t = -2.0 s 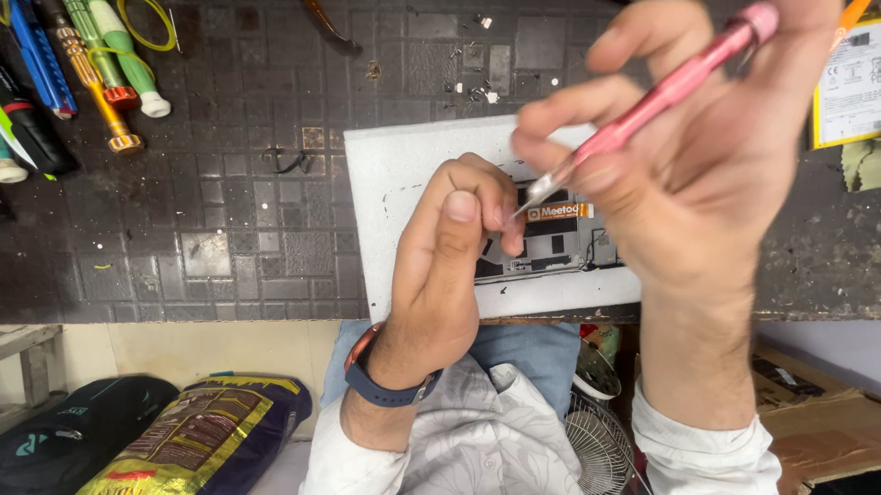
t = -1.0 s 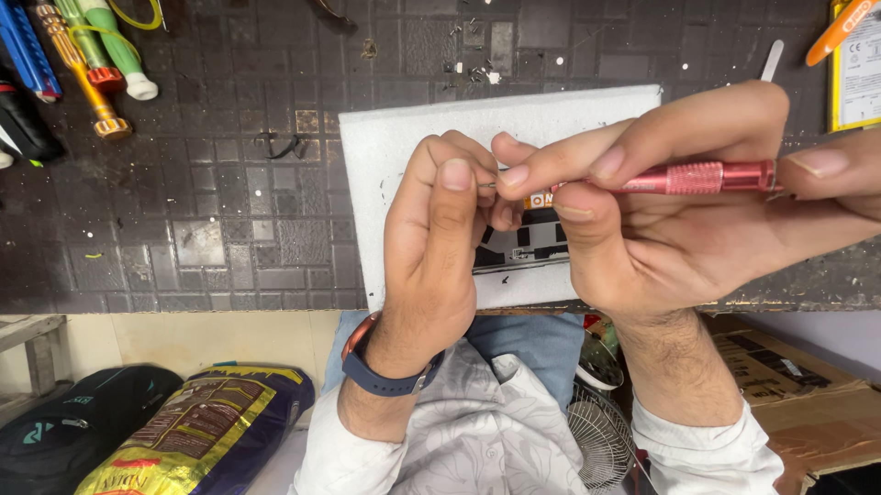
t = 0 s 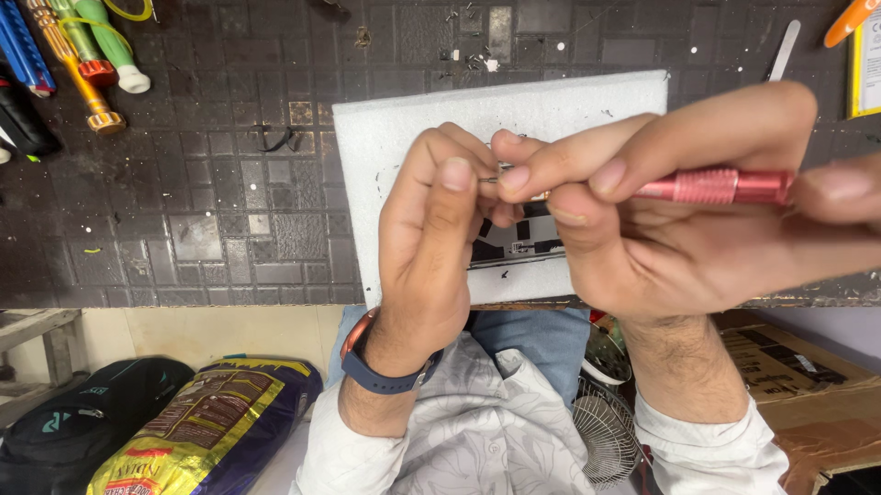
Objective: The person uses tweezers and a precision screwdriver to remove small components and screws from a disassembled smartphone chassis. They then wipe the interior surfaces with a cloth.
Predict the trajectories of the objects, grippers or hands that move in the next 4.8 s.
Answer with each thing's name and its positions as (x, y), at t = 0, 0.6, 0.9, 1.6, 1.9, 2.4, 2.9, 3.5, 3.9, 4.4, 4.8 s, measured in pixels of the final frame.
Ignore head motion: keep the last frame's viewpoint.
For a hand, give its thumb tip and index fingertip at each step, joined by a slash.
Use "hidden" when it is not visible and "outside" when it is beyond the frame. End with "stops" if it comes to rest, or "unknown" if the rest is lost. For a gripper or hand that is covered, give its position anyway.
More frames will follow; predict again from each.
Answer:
pink precision screwdriver: (661, 187) (674, 102) (558, 187) (569, 198) (568, 207) (553, 214) (556, 213) (573, 208) (576, 207) (583, 209) (584, 208)
smartphone chassis with orange flex cable: (534, 226) (534, 226) (534, 226) (534, 226) (515, 212) (522, 213) (530, 209) (539, 204) stops
left hand: (447, 167)/(489, 205) (400, 173)/(463, 169) (353, 208)/(404, 212) (405, 201)/(401, 176) (414, 212)/(415, 182) (413, 219)/(418, 194) (415, 225)/(419, 194) (451, 245)/(444, 221) (457, 228)/(448, 222) (458, 228)/(450, 224) (450, 238)/(454, 205)
right hand: (555, 180)/(601, 169) (628, 117)/(783, 7) (574, 181)/(607, 134) (606, 182)/(644, 161) (569, 196)/(633, 174) (543, 209)/(613, 175) (548, 209)/(619, 181) (563, 193)/(640, 174) (569, 194)/(644, 174) (577, 195)/(649, 184) (576, 198)/(650, 182)

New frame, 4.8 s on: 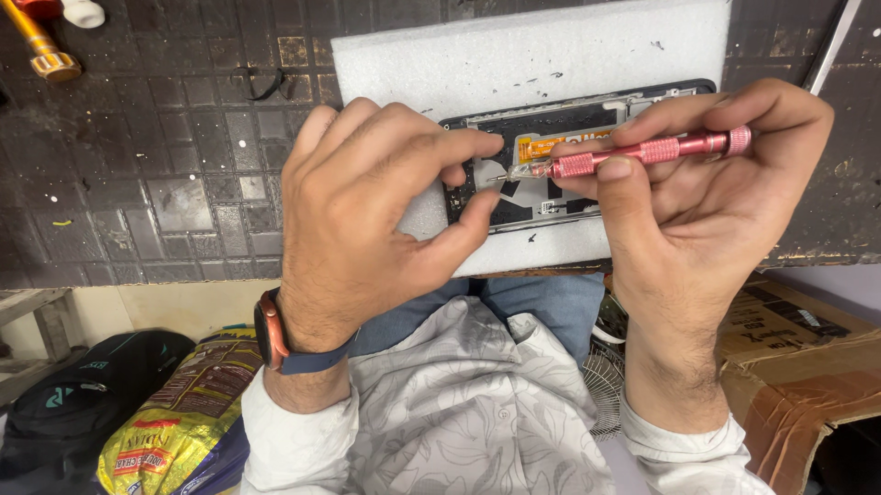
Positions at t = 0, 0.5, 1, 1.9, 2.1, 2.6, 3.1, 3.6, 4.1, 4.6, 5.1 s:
pink precision screwdriver: (630, 155) (612, 196) (600, 194) (597, 192) (597, 193) (594, 196) (560, 199) (524, 202) (487, 205) (493, 196) (528, 204)
smartphone chassis with orange flex cable: (578, 151) (574, 157) (568, 156) (570, 157) (570, 157) (572, 157) (564, 139) (525, 143) (510, 137) (568, 115) (528, 152)
left hand: (476, 194)/(485, 153) (416, 196)/(459, 157) (416, 194)/(444, 162) (418, 193)/(445, 162) (419, 193)/(443, 162) (418, 193)/(445, 161) stops
right hand: (620, 144)/(715, 122) (589, 198)/(754, 139) (580, 187)/(743, 123) (570, 186)/(715, 122) (565, 186)/(710, 124) (561, 192)/(677, 131) (480, 227)/(464, 196) (450, 241)/(478, 202) (507, 263)/(572, 209) (506, 245)/(591, 202) (523, 239)/(610, 177)

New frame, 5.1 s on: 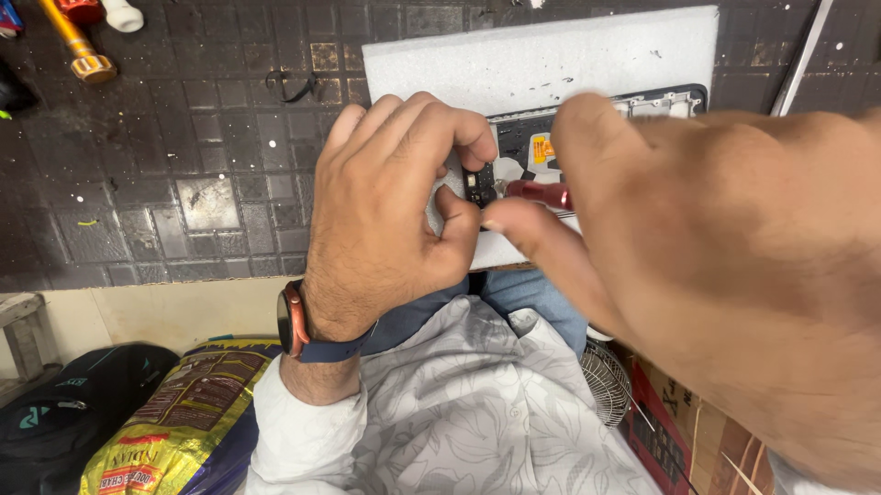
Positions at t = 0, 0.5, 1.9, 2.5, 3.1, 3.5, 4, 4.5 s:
pink precision screwdriver: (551, 197) (598, 177) (873, 102) outside outside outside outside outside
smartphone chassis with orange flex cable: (544, 151) (579, 160) (596, 150) (599, 139) (602, 139) (604, 139) (610, 138) (618, 144)
left hand: (443, 194)/(470, 160) (439, 196)/(467, 162) (532, 224)/(507, 112) (537, 230)/(472, 24) (541, 226)/(525, 79) (538, 223)/(524, 82) (536, 222)/(530, 84) (552, 224)/(516, 69)
right hand: (547, 228)/(624, 171) (591, 188)/(631, 140) outside outside outside outside outside outside

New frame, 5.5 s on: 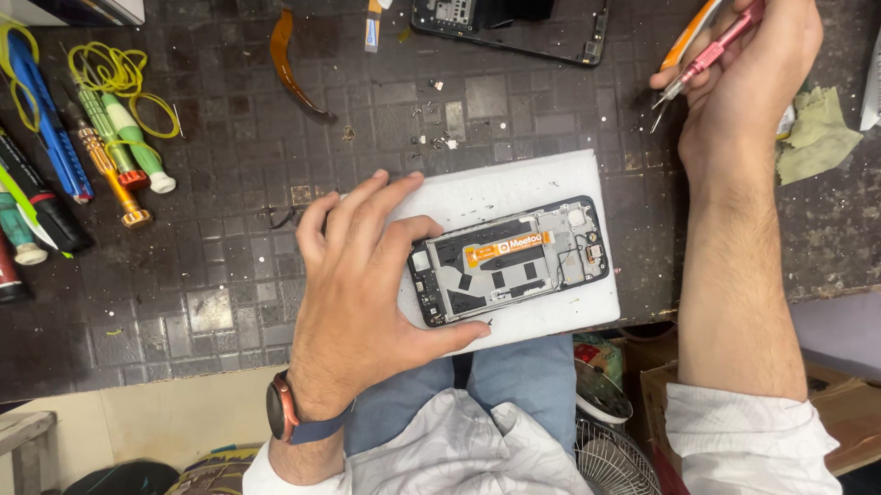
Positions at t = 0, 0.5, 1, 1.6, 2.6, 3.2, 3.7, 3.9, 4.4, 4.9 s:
pink precision screwdriver: (710, 55) (715, 54) (712, 55) (715, 56) hidden (697, 50) (612, 53) stops
left hand: (481, 331)/(433, 235) (478, 326)/(436, 235) (475, 321)/(442, 243) (479, 322)/(436, 210) (476, 321)/(440, 209) (476, 317)/(448, 220) (469, 302)/(449, 218) stops
right hand: outside/(737, 29) outside/(731, 29) outside/(726, 30) outside/(728, 39) (773, 2)/(755, 23) (698, 55)/(695, 55) (730, 58)/(763, 20) (734, 169)/(764, 161) (502, 348)/(488, 323) (503, 348)/(497, 312)

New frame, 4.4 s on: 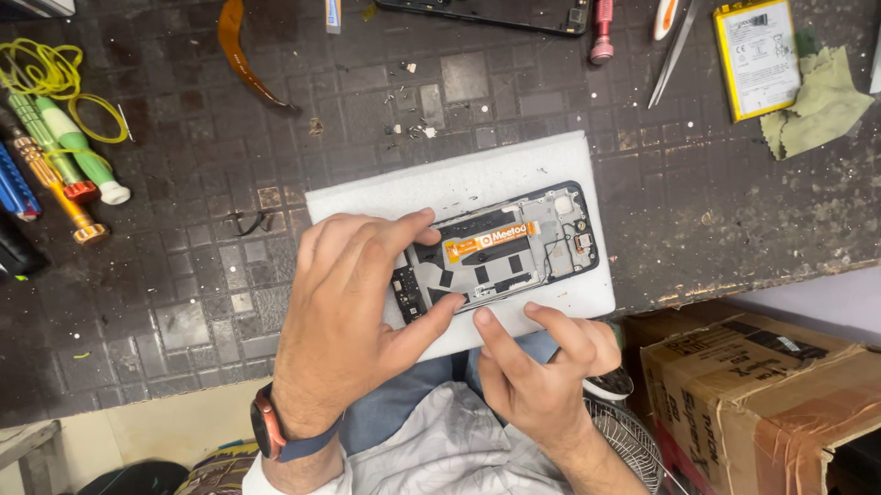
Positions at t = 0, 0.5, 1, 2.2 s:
right hand: (495, 343)/(478, 319) (496, 342)/(487, 306) (507, 335)/(524, 291) (518, 332)/(554, 281)

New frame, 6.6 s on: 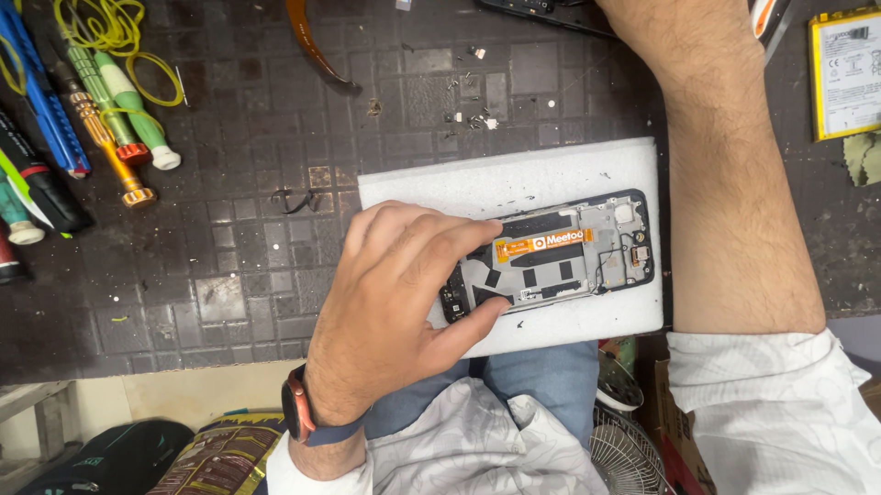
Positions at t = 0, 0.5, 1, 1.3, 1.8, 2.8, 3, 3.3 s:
small black camera module: hidden hidden hidden (740, 132) (635, 238) (610, 289) (604, 298) (599, 303)
left hand: (502, 306)/(491, 231) (499, 308)/(491, 232) (497, 308)/(489, 232) (497, 312)/(493, 233) (500, 312)/(497, 237) (509, 318)/(499, 297) (529, 326)/(519, 309) (614, 350)/(610, 283)

